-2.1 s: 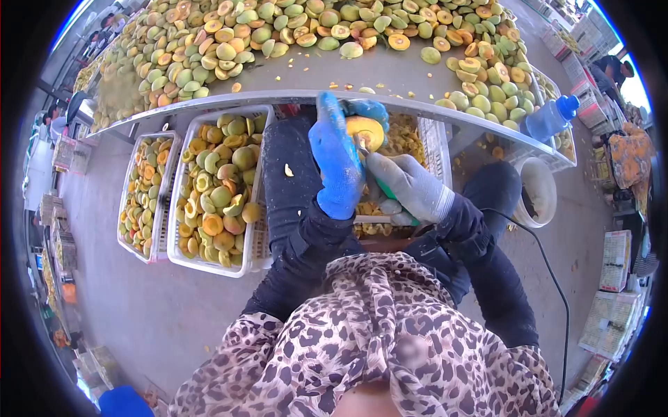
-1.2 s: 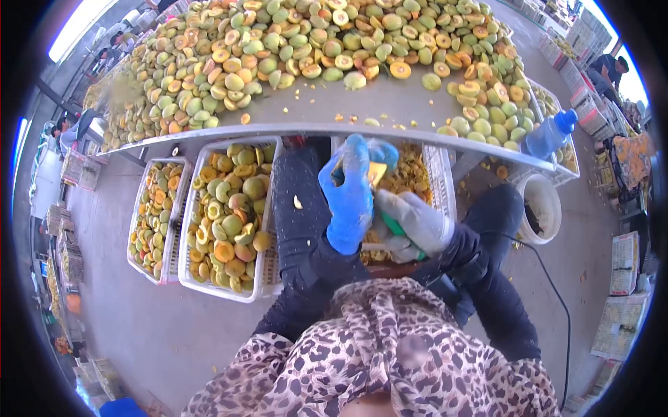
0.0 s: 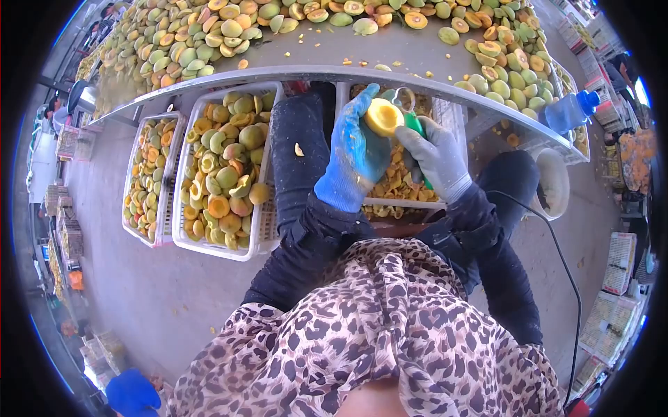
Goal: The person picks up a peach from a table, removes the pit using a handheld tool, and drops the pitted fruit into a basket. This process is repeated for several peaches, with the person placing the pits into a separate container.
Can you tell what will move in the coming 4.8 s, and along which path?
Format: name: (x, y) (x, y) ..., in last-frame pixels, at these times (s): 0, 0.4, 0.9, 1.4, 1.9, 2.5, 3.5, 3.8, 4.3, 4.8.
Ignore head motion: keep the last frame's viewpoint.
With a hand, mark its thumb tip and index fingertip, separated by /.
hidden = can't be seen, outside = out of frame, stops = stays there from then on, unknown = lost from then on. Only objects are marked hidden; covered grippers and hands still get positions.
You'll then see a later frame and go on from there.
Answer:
green-handled pitting tool: (412, 123) (414, 122) (426, 135) (395, 21) (335, 32) (392, 131) (388, 144) (398, 143) (408, 174) (436, 129)
yellow peach half: (383, 117) (361, 120) (343, 131) hidden hidden hidden hidden hidden hidden hidden
pale green peach half: (364, 26) (364, 26) (364, 26) (364, 26) (318, 49) (365, 112) (375, 118) (384, 117) (395, 126) (383, 117)
left hand: (362, 103)/(379, 92) (360, 118)/(360, 103) (338, 133)/(303, 122) (229, 135)/(209, 133) (277, 62)/(291, 57) (338, 85)/(365, 79) (348, 84)/(382, 87) (351, 83)/(389, 88) (384, 87)/(411, 115) (358, 90)/(374, 89)
right hand: (406, 124)/(401, 130) (404, 126)/(416, 129) (414, 135)/(430, 139) (391, 30)/(393, 20) (326, 47)/(324, 41) (384, 134)/(389, 142) (382, 149)/(378, 152) (391, 143)/(382, 156) (406, 147)/(408, 196) (424, 130)/(430, 144)

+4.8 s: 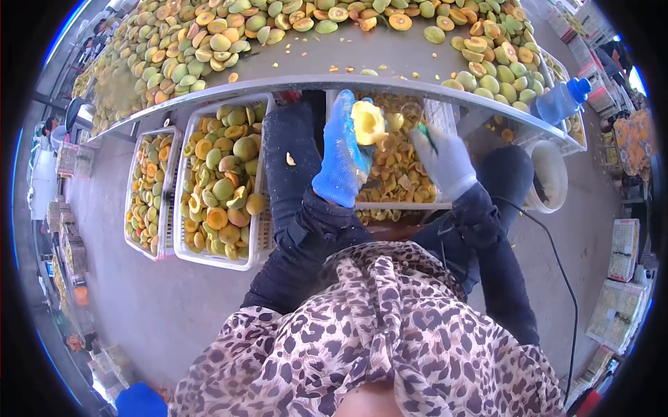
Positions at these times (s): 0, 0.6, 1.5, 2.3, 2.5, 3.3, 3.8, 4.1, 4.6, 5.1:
green-handled pitting tool: (422, 130) (431, 127) (369, 19) (394, 19) (379, 25) (364, 127) (387, 137) (377, 152) (396, 179) (406, 179)
pale green peach half: (367, 122) (361, 137) hidden hidden hidden hidden hidden hidden hidden hidden
orange-fleshed peach half: (400, 22) (400, 22) hidden hidden (372, 29) (345, 109) (369, 117) (363, 126) (375, 132) (384, 138)
left hand: (341, 98)/(357, 95) (340, 120)/(349, 116) (221, 175)/(205, 177) (256, 83)/(258, 74) (265, 78)/(270, 70) (307, 98)/(346, 86) (351, 102)/(371, 95) (334, 101)/(366, 94) (355, 88)/(391, 113) (365, 95)/(395, 121)
right hand: (409, 132)/(417, 145) (424, 132)/(436, 136) (363, 27)/(373, 18) (389, 27)/(398, 17) (376, 33)/(387, 22) (353, 132)/(370, 137) (376, 142)/(385, 146) (372, 150)/(370, 160) (380, 150)/(385, 183) (389, 151)/(397, 187)

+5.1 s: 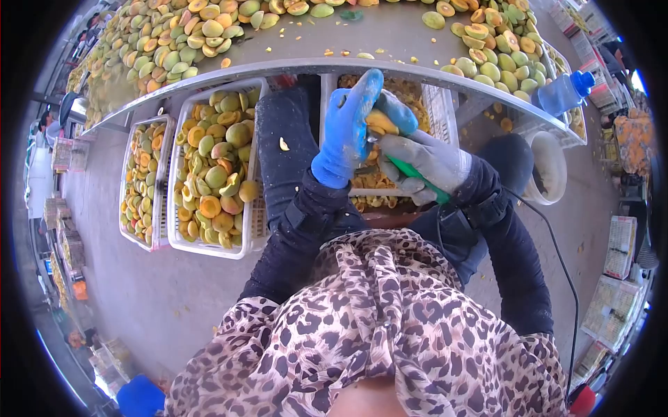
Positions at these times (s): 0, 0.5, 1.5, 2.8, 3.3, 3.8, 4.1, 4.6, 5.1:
green-handled pitting tool: (403, 166) (411, 142) hidden outside (343, 44) (365, 95) (370, 107) (365, 107) (374, 158)
orange-fleshed peach half: (380, 122) (345, 90) (354, 133) hidden hidden hidden hidden hidden hidden
pale yellow-green peach half: hidden hidden hidden hidden (300, 46) (343, 73) (349, 85) (343, 82) (341, 110)
left hand: (361, 77)/(392, 105) (322, 71)/(355, 63) (323, 106)/(362, 111) (198, 116)/(197, 110) (280, 49)/(304, 34) (308, 62)/(337, 55) (322, 56)/(344, 59) (302, 71)/(324, 54) (283, 67)/(348, 80)
right hand: (386, 136)/(394, 174) (397, 145)/(411, 156) (414, 113)/(426, 111) (329, 1)/outside (328, 52)/(338, 38) (351, 99)/(366, 108) (355, 113)/(369, 120) (350, 112)/(359, 121) (365, 118)/(370, 168)

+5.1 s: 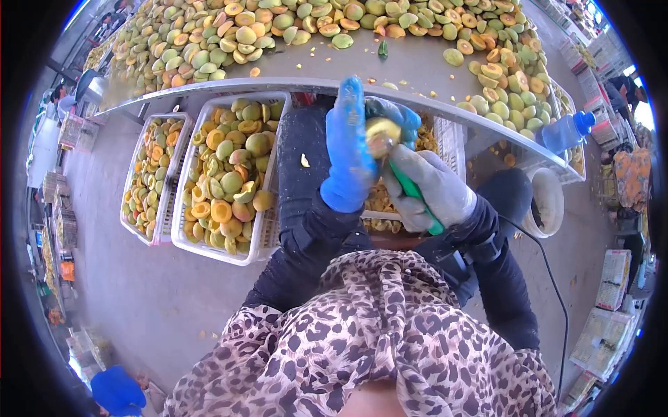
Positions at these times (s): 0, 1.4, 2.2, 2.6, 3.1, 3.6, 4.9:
green-handled pitting tool: (404, 180) (459, 139) (393, 61) (409, 124) (414, 153) (410, 163) (441, 155)
yellow-green peach half: (453, 57) (453, 57) (378, 76) (389, 109) (403, 131) (395, 145) (377, 127)
left hand: (338, 88)/(389, 109) (239, 154)/(228, 153) (343, 63)/(362, 64) (369, 87)/(386, 81) (389, 93)/(414, 100) (383, 113)/(404, 124) (351, 103)/(382, 107)
right hand: (401, 145)/(399, 189) (447, 139)/(461, 133) (389, 63)/(381, 58) (404, 128)/(416, 133) (406, 160)/(425, 159) (404, 171)/(421, 165) (432, 157)/(443, 160)

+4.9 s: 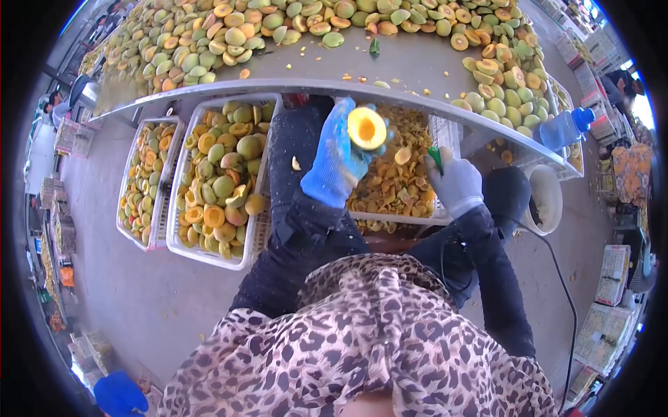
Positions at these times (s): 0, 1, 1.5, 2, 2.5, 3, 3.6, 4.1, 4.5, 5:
green-handled pitting tool: (435, 155) (436, 51) (391, 24) (389, 119) (380, 150) (392, 147) (393, 158) (402, 191) (408, 181) (429, 152)
green peach half: hidden hidden (382, 31) (349, 108) (362, 131) (357, 131) (376, 140) (390, 145) (391, 139) (351, 109)
left hand: (339, 104)/(371, 108) (226, 182)/(203, 176) (240, 101)/(233, 89) (324, 90)/(363, 86) (349, 112)/(366, 104) (350, 114)/(370, 105) (346, 100)/(380, 108) (371, 99)/(402, 123) (364, 92)/(406, 117) (325, 90)/(353, 81)
right hand: (425, 157)/(437, 160) (432, 59)/(437, 49) (388, 32)/(392, 25) (377, 126)/(393, 125) (370, 157)/(390, 156) (380, 156)/(390, 160) (385, 165)/(393, 170) (390, 168)/(401, 203) (412, 152)/(403, 198) (418, 143)/(421, 153)

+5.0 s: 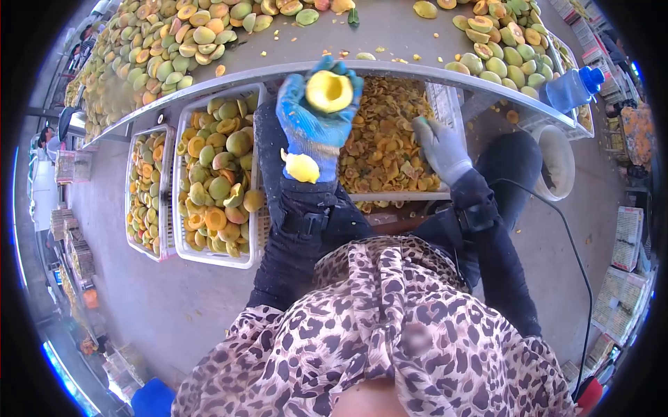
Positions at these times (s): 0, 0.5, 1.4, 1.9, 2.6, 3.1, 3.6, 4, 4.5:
green-handled pitting tool: (426, 125) (424, 112) (450, 112) (435, 0) (381, 61) (379, 133) (373, 151) (397, 182) (428, 116)
green peach half: (329, 92) (391, 111) hidden hidden hidden hidden hidden hidden hidden
golden peach half: (425, 9) (425, 9) (425, 9) (425, 9) (364, 75) (362, 100) (362, 107) (382, 108) (357, 100)
left hand: (296, 76)/(326, 60) (373, 71)/(394, 82) (327, 84)/(317, 86) (200, 205)/(179, 208) (317, 61)/(340, 44) (306, 90)/(356, 76) (332, 88)/(340, 62) (353, 73)/(398, 93) (325, 80)/(356, 80)
right hand: (411, 117)/(417, 127) (417, 118)/(431, 107) (436, 110)/(448, 101) (430, 7)/outside (374, 66)/(384, 48) (373, 148)/(391, 147) (370, 160)/(373, 175) (386, 146)/(393, 195) (415, 125)/(428, 122)

